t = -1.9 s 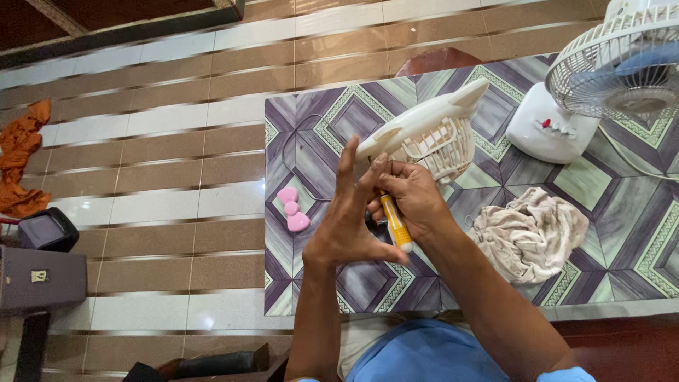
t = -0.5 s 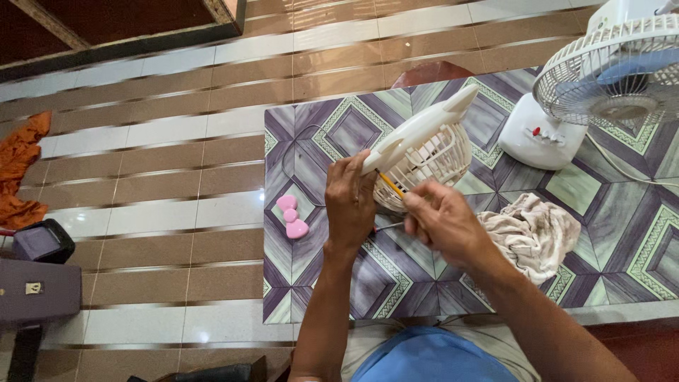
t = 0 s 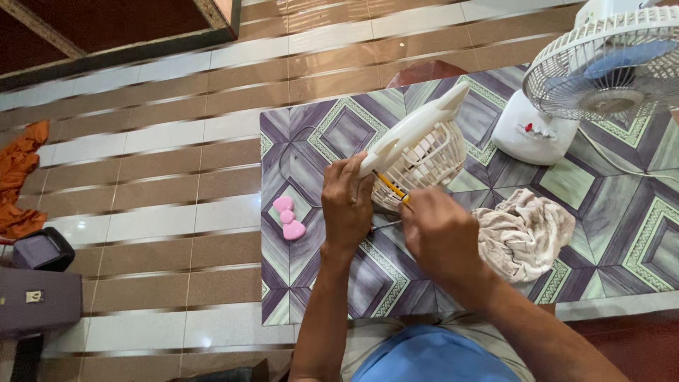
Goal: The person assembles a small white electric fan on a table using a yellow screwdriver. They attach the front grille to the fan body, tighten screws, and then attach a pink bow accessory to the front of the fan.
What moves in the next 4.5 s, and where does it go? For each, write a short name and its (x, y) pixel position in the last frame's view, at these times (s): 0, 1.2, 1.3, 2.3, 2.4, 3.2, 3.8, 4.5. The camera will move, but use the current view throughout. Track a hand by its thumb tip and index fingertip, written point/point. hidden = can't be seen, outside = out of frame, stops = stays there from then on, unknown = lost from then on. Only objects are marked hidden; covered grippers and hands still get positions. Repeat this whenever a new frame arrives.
yellow screwdriver: (403, 197) (393, 202) (393, 202) (396, 197) (391, 200) (394, 200) (432, 218) (385, 259)
left hand: (371, 175)/(363, 153) (367, 175)/(359, 153) (367, 176)/(359, 154) (366, 174)/(358, 152) (367, 175)/(359, 153) (369, 174)/(363, 154) (364, 172)/(358, 151) (335, 192)/(310, 173)
right hand: (406, 209)/(412, 199) (397, 206)/(400, 204) (388, 207)/(388, 205) (395, 204)/(405, 193) (392, 207)/(395, 205) (393, 207)/(398, 199) (426, 226)/(434, 215) (386, 265)/(390, 262)

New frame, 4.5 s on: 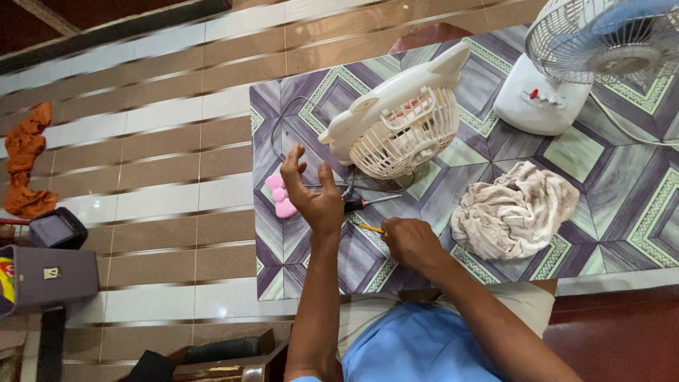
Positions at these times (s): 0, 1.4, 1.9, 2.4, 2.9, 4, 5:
yellow screwdriver: (382, 231) (392, 211) (392, 212) (392, 222) (389, 219) (388, 225) (381, 217)
left hand: (324, 165)/(296, 146) (353, 179)/(356, 175) (352, 178)/(356, 176) (353, 184)/(359, 184) (348, 183)/(356, 185) (346, 185)/(354, 187) (348, 180)/(357, 182)
right hand: (383, 238)/(387, 234) (388, 223)/(379, 189) (388, 225)/(380, 192) (392, 223)/(376, 202) (385, 223)/(372, 206) (386, 222)/(367, 214) (379, 226)/(372, 177)

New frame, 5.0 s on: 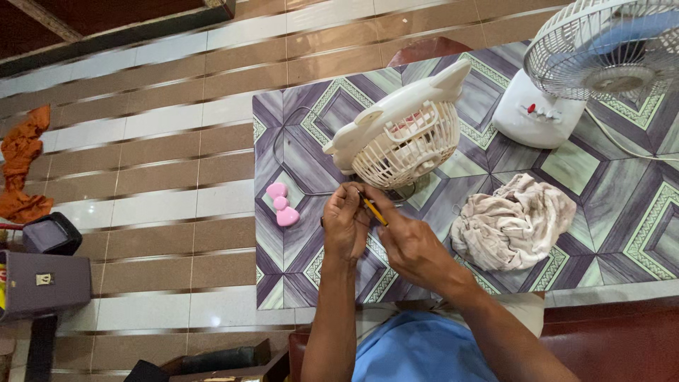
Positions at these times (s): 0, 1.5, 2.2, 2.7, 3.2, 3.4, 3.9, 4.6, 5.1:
small cream-white fan: (401, 129) (412, 121) (415, 121) (411, 121) (408, 128) (405, 132) (396, 135) stops
yellow screwdriver: (384, 223) (371, 182) (429, 193) (472, 155) (466, 153) (468, 161) (467, 160) (466, 167) (466, 166)
left hand: (352, 186)/(361, 188) (347, 147)/(343, 129) (378, 113)/(371, 109) (447, 89)/(450, 47) (443, 111)/(466, 82) (449, 118)/(468, 90) (450, 119)/(466, 88) (446, 117)/(465, 87) (441, 125)/(468, 86)
right hand: (382, 232)/(376, 183) (371, 192)/(355, 147) (422, 196)/(414, 150) (468, 156)/(463, 111) (463, 153)/(456, 110) (463, 159)/(454, 119) (461, 157)/(453, 118) (459, 143)/(448, 142) (462, 130)/(453, 143)

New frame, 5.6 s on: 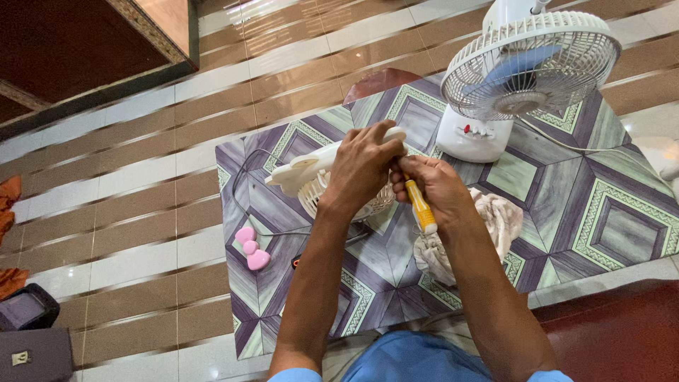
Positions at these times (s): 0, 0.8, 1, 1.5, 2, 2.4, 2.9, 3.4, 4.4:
yellow screwdriver: (414, 192) (410, 179) (415, 181) (409, 178) (416, 177) (415, 179) (421, 177) stops
left hand: (393, 157)/(400, 146) (396, 157)/(403, 147) (397, 156)/(404, 147) (379, 149)/(388, 126) (381, 145)/(391, 125) (383, 146)/(393, 125) (386, 149)/(394, 124) (389, 146)/(394, 127) (390, 145)/(393, 127)
right hand: (403, 157)/(392, 165) (415, 181)/(412, 194) (410, 180)/(420, 178) (414, 179)/(418, 181) (415, 175)/(410, 183) (419, 180)/(413, 178) (418, 184)/(424, 183) (417, 180)/(430, 179) (420, 174)/(429, 171)

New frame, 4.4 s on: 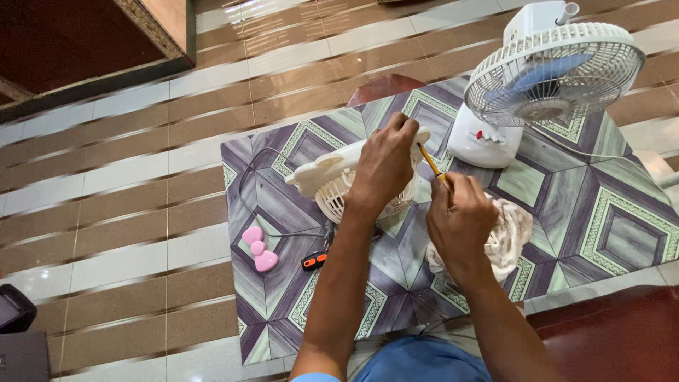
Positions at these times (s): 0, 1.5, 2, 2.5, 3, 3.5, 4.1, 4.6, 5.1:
yellow screwdriver: (439, 176) (431, 179) (431, 181) (431, 182) (433, 180) (432, 177) (432, 179) (423, 236) (426, 228)
crumpled off-white rag: (499, 238) (499, 238) (499, 238) (499, 238) (499, 238) (499, 238) (499, 238) (499, 238) (486, 229)
left hand: (409, 150)/(413, 133) (407, 148)/(412, 131) (403, 154)/(413, 130) (402, 155)/(411, 132) (402, 154)/(410, 131) (401, 152)/(409, 133) (404, 150)/(417, 124) (340, 224)/(331, 222) (382, 269)/(379, 265)
right hand: (439, 178)/(447, 176) (427, 180)/(436, 179) (426, 190)/(439, 184) (423, 183)/(431, 184) (424, 182)/(435, 177) (431, 182)/(440, 176) (427, 184)/(435, 180) (405, 241)/(411, 244) (427, 234)/(432, 228)

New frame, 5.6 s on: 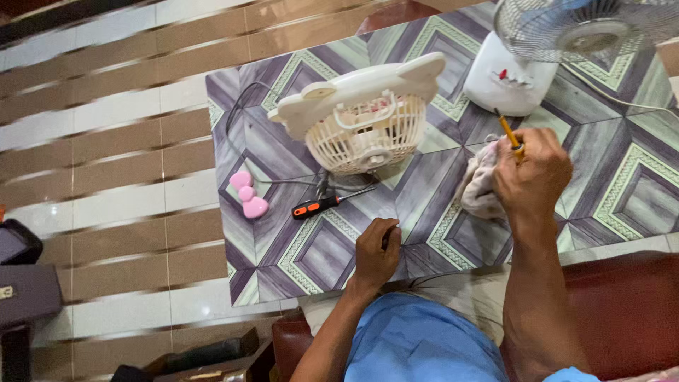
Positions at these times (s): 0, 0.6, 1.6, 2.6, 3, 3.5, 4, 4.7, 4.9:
small cream-white fan: (361, 118) (361, 118) (361, 118) (361, 118) (361, 118) (357, 116) (407, 89) (413, 82) (413, 82)
yellow screwdriver: (516, 145) (459, 180) (486, 169) (607, 190) (523, 175) (431, 137) (471, 121) (456, 153) (445, 164)
crumpled off-white rag: (490, 178) (498, 149) (529, 152) (555, 153) (550, 148) (535, 163) stops
left hand: (398, 229)/(397, 222) (415, 220)/(415, 212) (305, 159)/(259, 155) (379, 198)/(361, 191) (379, 192)/(360, 184) (296, 127)/(280, 116) (343, 91)/(320, 74) (319, 201)/(314, 180) (318, 213)/(318, 196)
right hand: (502, 141)/(513, 144) (450, 175)/(460, 167) (479, 161)/(486, 156) (569, 181)/(587, 162) (516, 164)/(523, 143) (425, 116)/(426, 94) (459, 95)/(463, 70) (449, 130)/(435, 136) (427, 151)/(423, 159)

